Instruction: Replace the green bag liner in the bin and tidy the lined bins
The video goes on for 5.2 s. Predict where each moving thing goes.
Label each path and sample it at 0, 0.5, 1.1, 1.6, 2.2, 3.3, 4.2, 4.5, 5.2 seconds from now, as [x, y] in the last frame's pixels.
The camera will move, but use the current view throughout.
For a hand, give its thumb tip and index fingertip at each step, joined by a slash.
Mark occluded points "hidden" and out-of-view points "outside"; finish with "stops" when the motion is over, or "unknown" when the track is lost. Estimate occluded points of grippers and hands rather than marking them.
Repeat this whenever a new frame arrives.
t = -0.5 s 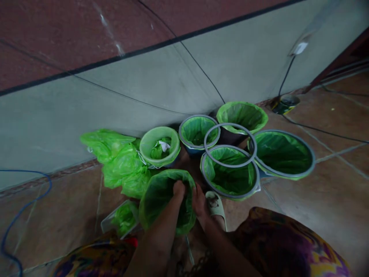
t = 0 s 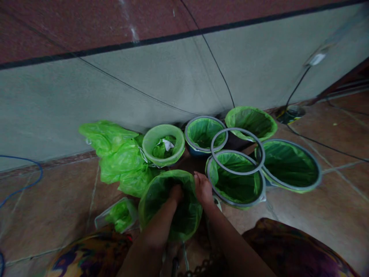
right hand: [197, 177]/[193, 174] [194, 181]/[195, 181] [190, 173]/[190, 168] [190, 181]/[192, 175] [181, 175]/[180, 172] [177, 172]/[175, 171] [178, 168]/[174, 168] [178, 175]/[174, 171] [180, 174]/[178, 174]

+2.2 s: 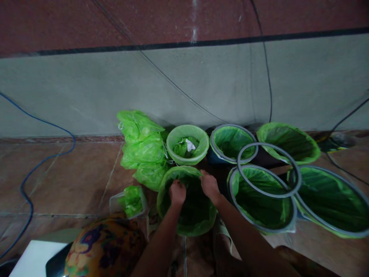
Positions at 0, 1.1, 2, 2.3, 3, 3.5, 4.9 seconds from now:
left hand: [182, 184]/[181, 182] [184, 177]/[184, 177] [182, 167]/[186, 166] [185, 174]/[187, 170] [168, 170]/[165, 168] [168, 181]/[167, 177] [167, 166]/[166, 165]
right hand: [201, 177]/[199, 174] [198, 173]/[195, 172] [200, 170]/[196, 169] [198, 176]/[194, 171] [201, 176]/[198, 175] [199, 184]/[198, 186] [213, 199]/[221, 195]

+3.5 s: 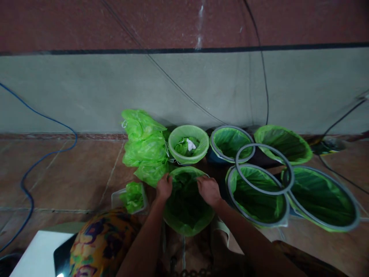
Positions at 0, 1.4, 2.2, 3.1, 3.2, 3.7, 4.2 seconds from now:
grey plastic rim ring: [264, 169] [264, 169] [264, 169] [204, 194] [196, 197] [193, 197] [189, 203]
left hand: [170, 177]/[169, 175] [170, 164]/[169, 162] [173, 180]/[171, 177] [161, 170]/[166, 172] [166, 178]/[169, 180] [169, 186]/[172, 189] [162, 194]/[163, 197]
right hand: [200, 181]/[198, 183] [212, 195]/[219, 191] [195, 177]/[195, 171] unknown

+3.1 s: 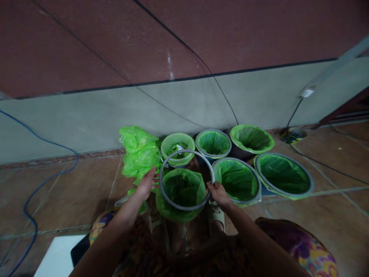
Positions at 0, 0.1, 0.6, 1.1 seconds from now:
grey plastic rim ring: [191, 184] [185, 187] [185, 189] [182, 195]
left hand: [155, 168]/[160, 171] [160, 174]/[163, 177] [163, 183]/[166, 185] [159, 191]/[160, 194]

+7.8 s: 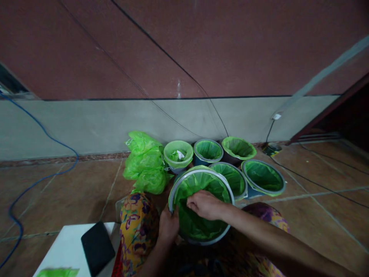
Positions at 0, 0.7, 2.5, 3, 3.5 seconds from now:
green plastic bag liner: [202, 206] [197, 208] [187, 192] stops
blue plastic bin: [202, 208] [194, 192] [187, 193] stops
grey plastic rim ring: [202, 206] [197, 208] [187, 192] stops
left hand: [177, 205]/[179, 205] [170, 197]/[172, 183] [166, 184]/[167, 187] unknown
right hand: [186, 203]/[187, 206] [212, 182]/[208, 184] [205, 186]/[204, 188] stops

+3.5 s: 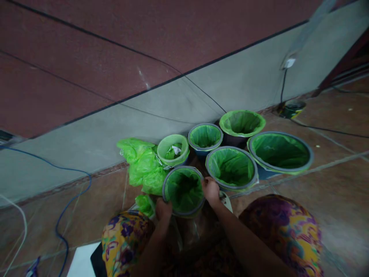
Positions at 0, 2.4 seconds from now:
grey plastic rim ring: [184, 191] [229, 159]
right hand: [203, 183]/[204, 181] [202, 190]/[204, 192]

